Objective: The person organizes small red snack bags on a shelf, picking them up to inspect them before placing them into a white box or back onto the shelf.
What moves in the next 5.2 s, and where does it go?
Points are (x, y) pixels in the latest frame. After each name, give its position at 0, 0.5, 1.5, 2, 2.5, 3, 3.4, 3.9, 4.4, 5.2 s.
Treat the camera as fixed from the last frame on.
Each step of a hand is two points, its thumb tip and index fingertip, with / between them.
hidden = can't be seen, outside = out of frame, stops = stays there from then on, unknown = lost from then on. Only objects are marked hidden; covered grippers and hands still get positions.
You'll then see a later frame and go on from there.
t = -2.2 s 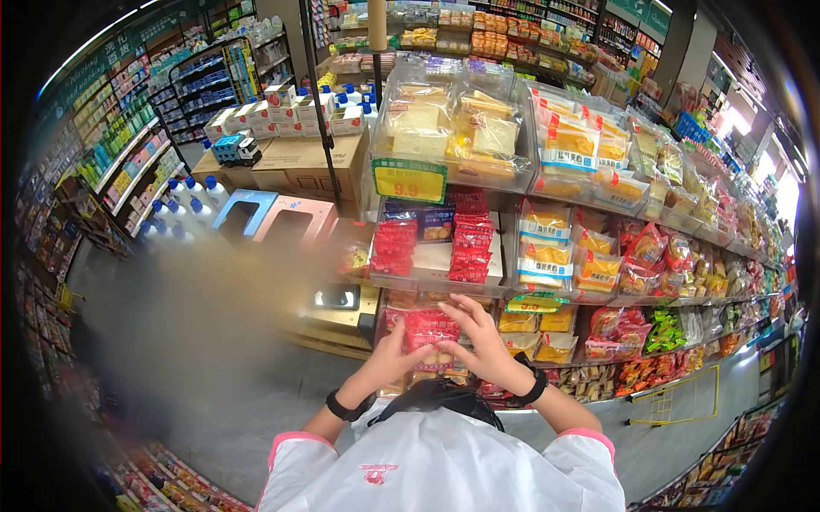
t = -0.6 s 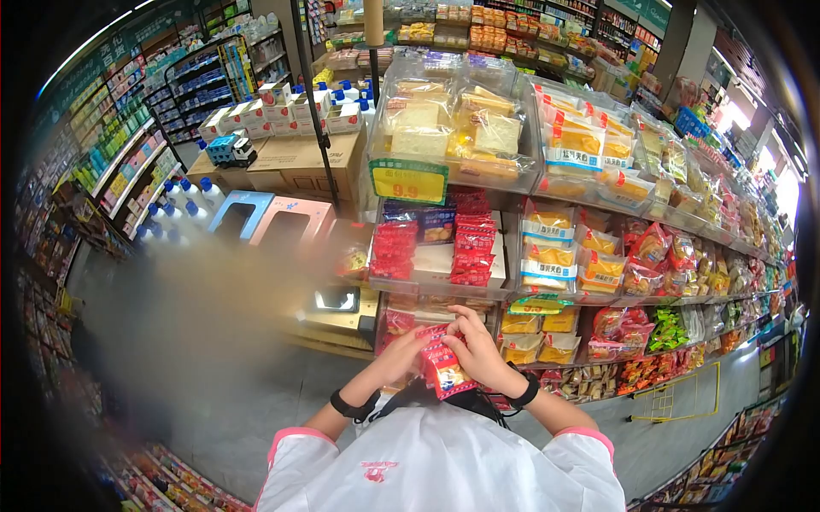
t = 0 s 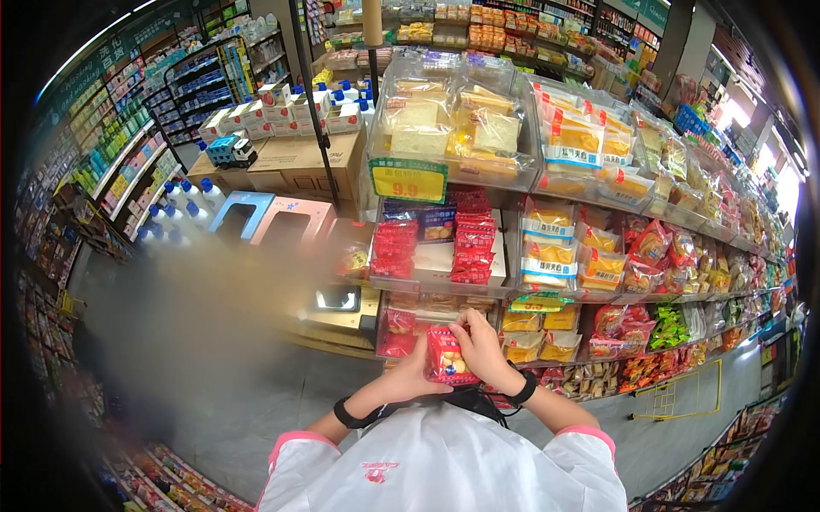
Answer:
stack of red snack bags: (447, 356) (453, 338) (436, 233) (447, 242) (442, 233) (439, 232) (436, 232) (436, 229) (435, 229) (433, 239)
left hand: (450, 388)/(440, 334) (440, 355)/(447, 329) (430, 255)/(404, 230) (449, 272)/(431, 247) (457, 259)/(453, 258) (457, 253)/(447, 252) (459, 255)/(442, 258) (459, 246)/(438, 251) (460, 243)/(441, 256) (412, 339)/(405, 333)
right hand: (454, 327)/(461, 325) (464, 307)/(469, 304) (439, 247)/(435, 220) (460, 238)/(460, 220) (464, 223)/(467, 211) (488, 251)/(506, 239) (489, 236)/(495, 234) (483, 231)/(479, 229) (489, 246)/(492, 238) (462, 330)/(462, 325)

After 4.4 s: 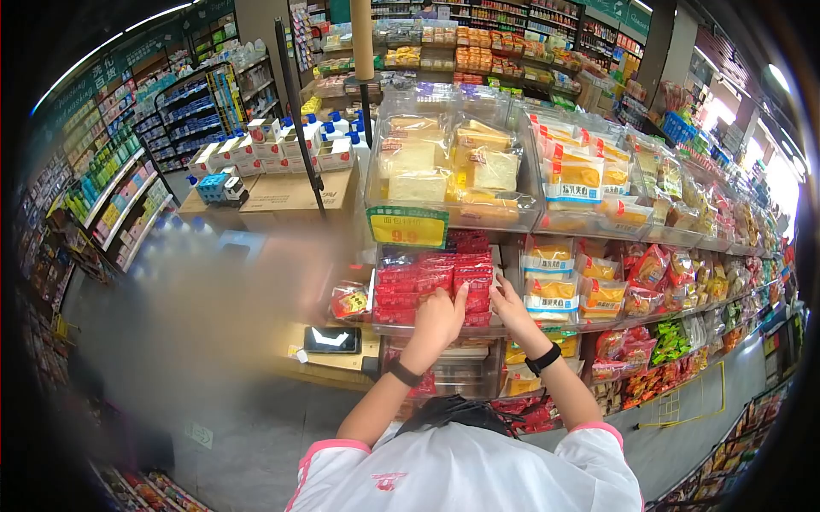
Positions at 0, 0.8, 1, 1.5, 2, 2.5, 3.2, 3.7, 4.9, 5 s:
bunch of red snack bags: hidden (402, 362) (405, 362) (386, 380) (342, 457) (344, 466) (360, 418) (394, 397) (407, 365) (404, 367)
pair of red snack bags: hidden (424, 376) (424, 376) (424, 376) (411, 373) (403, 365) (424, 380) (430, 391) hidden hidden
left hand: (462, 288)/(444, 300) (416, 379)/(409, 373) (425, 385)/(408, 374) (389, 387)/(384, 375) (346, 461)/(337, 452) (348, 467)/(342, 461) (358, 419)/(355, 411) (381, 387)/(388, 386) (398, 380)/(387, 367) (395, 381)/(384, 368)
right hand: (491, 287)/(493, 277) (468, 371)/(467, 365) (457, 388)/(457, 384) (442, 378)/(447, 372) (407, 367)/(416, 370) (400, 365)/(401, 362) (424, 379)/(422, 372) (436, 387)/(428, 379) (432, 372)/(430, 368) (426, 380)/(424, 376)

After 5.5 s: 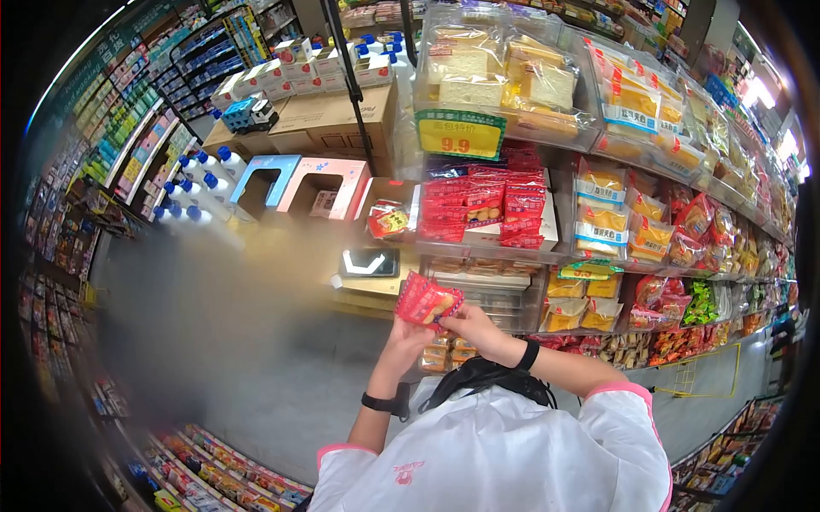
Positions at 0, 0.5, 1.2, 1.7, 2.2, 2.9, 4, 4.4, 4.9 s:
bunch of red snack bags: (427, 302) (352, 328) (362, 312) (447, 340) (451, 372) (448, 382) (443, 378) (446, 379) (443, 358)
small red snack bag: (431, 293) (431, 293) (451, 298) (449, 345) (450, 378) (446, 388) (441, 386) (447, 385) (468, 324)
left hand: (421, 322)/(420, 298) (336, 326)/(342, 318) (353, 307)/(348, 303) (433, 336)/(440, 319) (437, 334)/(460, 351) (442, 357)/(458, 356) (442, 368)/(454, 358) (447, 366)/(463, 361) (445, 345)/(460, 339)
right hand: (440, 319)/(435, 316) (437, 312)/(442, 310) (454, 300)/(458, 295) (459, 341)/(455, 306) (456, 386)/(464, 342) (455, 394)/(448, 353) (454, 374)/(452, 359) (459, 369)/(457, 357) (488, 317)/(488, 313)

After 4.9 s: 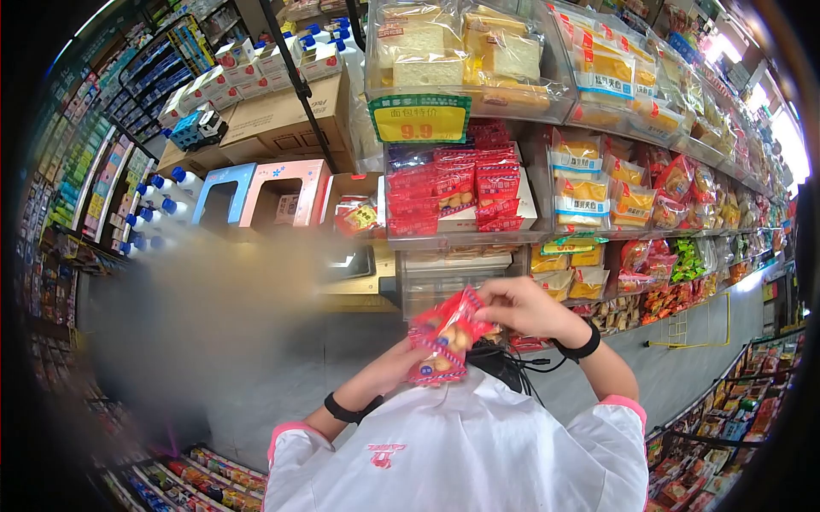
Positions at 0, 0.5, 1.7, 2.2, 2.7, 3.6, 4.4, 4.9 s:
bunch of red snack bags: (436, 360) (428, 352) (426, 347) (431, 348) (433, 350) (434, 348) (463, 261) (466, 180)
small red snack bag: (456, 325) (466, 218) (458, 204) (453, 209) (452, 212) (460, 220) hidden hidden
left hand: (435, 347)/(450, 337) (424, 342)/(432, 336) (423, 339)/(431, 335) (426, 340)/(434, 336) (430, 342)/(436, 339) (432, 340)/(439, 336) (462, 279)/(443, 239) (457, 188)/(453, 169)
right hand: (477, 315)/(476, 310) (479, 201)/(480, 190) (465, 233)/(449, 215) (466, 234)/(454, 224) (454, 217)/(452, 197) (515, 200)/(513, 194) (474, 291)/(480, 226) (480, 196)/(482, 160)

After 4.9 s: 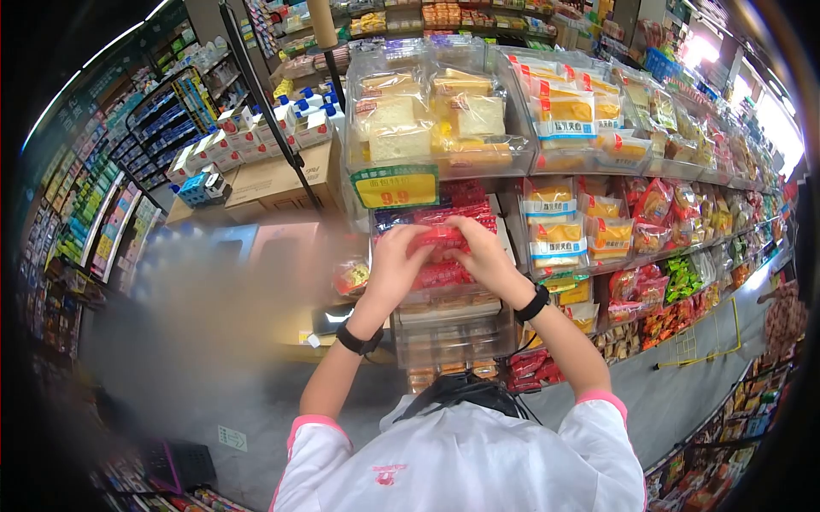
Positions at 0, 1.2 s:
left hand: (429, 247)/(425, 231) (415, 235)/(414, 231)
right hand: (451, 252)/(450, 220) (458, 253)/(446, 237)

